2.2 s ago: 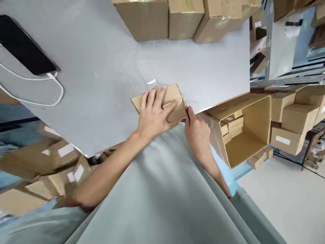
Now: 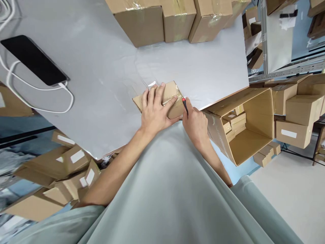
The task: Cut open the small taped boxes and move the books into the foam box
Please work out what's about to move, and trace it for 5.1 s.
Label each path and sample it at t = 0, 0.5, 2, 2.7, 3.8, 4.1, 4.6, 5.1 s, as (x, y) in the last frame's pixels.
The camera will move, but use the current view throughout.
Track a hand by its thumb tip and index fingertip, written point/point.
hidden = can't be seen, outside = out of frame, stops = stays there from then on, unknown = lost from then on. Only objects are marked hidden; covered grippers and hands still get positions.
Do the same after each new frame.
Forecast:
small taped cardboard box: (160, 101) (164, 103) (162, 105) (161, 105) (159, 103) (160, 103) (162, 104) (154, 109)
red and black utility knife: (185, 105) (189, 112) hidden (155, 112) (144, 113) (150, 110) (199, 92) (200, 100)
left hand: (183, 116)/(178, 97) (185, 118)/(181, 99) (144, 119)/(133, 102) (148, 124)/(142, 105) (148, 120)/(142, 104) (147, 120)/(143, 105) (149, 119)/(144, 104) (135, 122)/(131, 107)
right hand: (188, 112)/(187, 99) (193, 117)/(192, 107) unknown

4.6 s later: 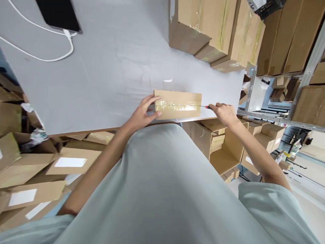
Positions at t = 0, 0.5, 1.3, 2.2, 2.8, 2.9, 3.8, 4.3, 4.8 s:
small taped cardboard box: (178, 105) (169, 106) (181, 106) (182, 105) (181, 105) (181, 103) (182, 105) (182, 104) (178, 101)
red and black utility knife: (209, 107) (210, 114) (205, 107) (179, 120) (167, 115) (164, 110) (171, 132) (208, 119) (199, 110)
left hand: (161, 113)/(161, 98) (148, 111)/(146, 96) (161, 113)/(158, 103) (166, 97)/(161, 94) (164, 97)/(162, 94) (164, 95)/(161, 93) (160, 95)/(161, 93) (200, 111)/(200, 101) (195, 111)/(197, 100)
right hand: (216, 109)/(210, 107) (209, 115)/(206, 112) (196, 109)/(198, 112) (180, 127)/(179, 114) (172, 126)/(172, 110) (169, 128)/(170, 108) (181, 146)/(176, 128) (208, 122)/(210, 111) (200, 117)/(201, 103)

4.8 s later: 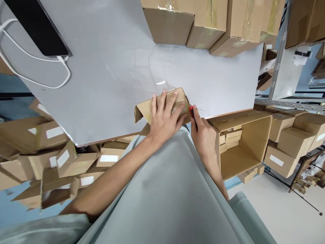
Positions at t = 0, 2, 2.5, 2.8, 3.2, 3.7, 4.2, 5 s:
small taped cardboard box: (162, 108) (174, 112) (174, 111) (172, 112) (146, 118) (143, 111) (178, 108) (151, 111)
red and black utility knife: (192, 114) (200, 117) stops
left hand: (187, 116)/(187, 104) (166, 130)/(151, 105) (162, 132)/(150, 105) (156, 131)/(146, 109) (134, 130)/(126, 112) (130, 119)/(113, 109) (173, 127)/(160, 109) (129, 128)/(127, 119)

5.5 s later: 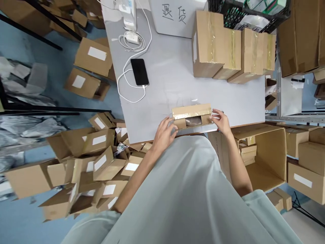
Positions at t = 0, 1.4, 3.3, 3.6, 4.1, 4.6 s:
small taped cardboard box: (192, 117) (222, 115) (221, 114) (224, 113) (228, 117) (228, 117)
translucent white wrapping sheet: (193, 122) (193, 122) (193, 122) (193, 122) (196, 112) (194, 111)
right hand: (210, 117)/(211, 110) (209, 97)/(209, 96) (215, 113)/(213, 107) (217, 110)/(214, 103) (195, 121)/(195, 105) (196, 117)/(195, 112)

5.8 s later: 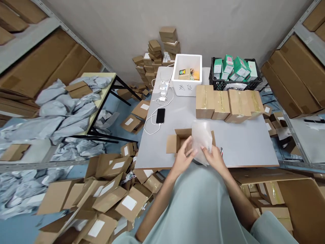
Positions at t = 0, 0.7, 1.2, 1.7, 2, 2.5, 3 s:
yellow book: hidden (191, 153) (191, 148) (188, 147) (193, 149) (194, 144) (190, 145)
translucent white wrapping sheet: (202, 140) (188, 144) (190, 142) (194, 139) (196, 143) (192, 139) (187, 143)
left hand: (197, 150)/(191, 136) (188, 147)/(190, 144) (190, 147)/(189, 144) (182, 147)/(181, 142) (186, 148)/(187, 143) (186, 146)/(183, 148) (184, 145)/(184, 143)
right hand: (199, 147)/(198, 148) (194, 150)/(196, 138) (202, 145)/(202, 143) (226, 138)/(225, 136) (199, 147)/(199, 143) (202, 145)/(202, 143) (192, 155)/(192, 143)

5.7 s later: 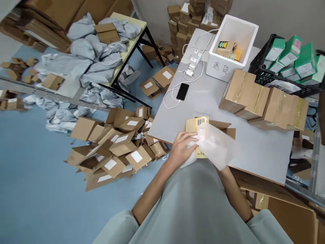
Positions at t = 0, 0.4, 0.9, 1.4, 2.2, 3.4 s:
small taped cardboard box: (216, 132) (216, 132) (202, 134) (174, 121) (171, 122) (171, 122)
yellow book: (199, 134) (236, 141) (233, 151) (205, 136) (218, 135) (221, 144)
translucent white wrapping sheet: (211, 146) (210, 137) (206, 137) (176, 124) stops
left hand: (195, 143)/(198, 141) (201, 132)/(207, 132) (200, 135)/(201, 130) (166, 121)/(169, 121) (207, 134)/(204, 130) (211, 142)/(209, 134)
right hand: (207, 138)/(207, 134) (244, 148)/(247, 146) (241, 158)/(244, 157) (212, 138)/(216, 138) (225, 146)/(226, 145) (233, 149)/(233, 141)

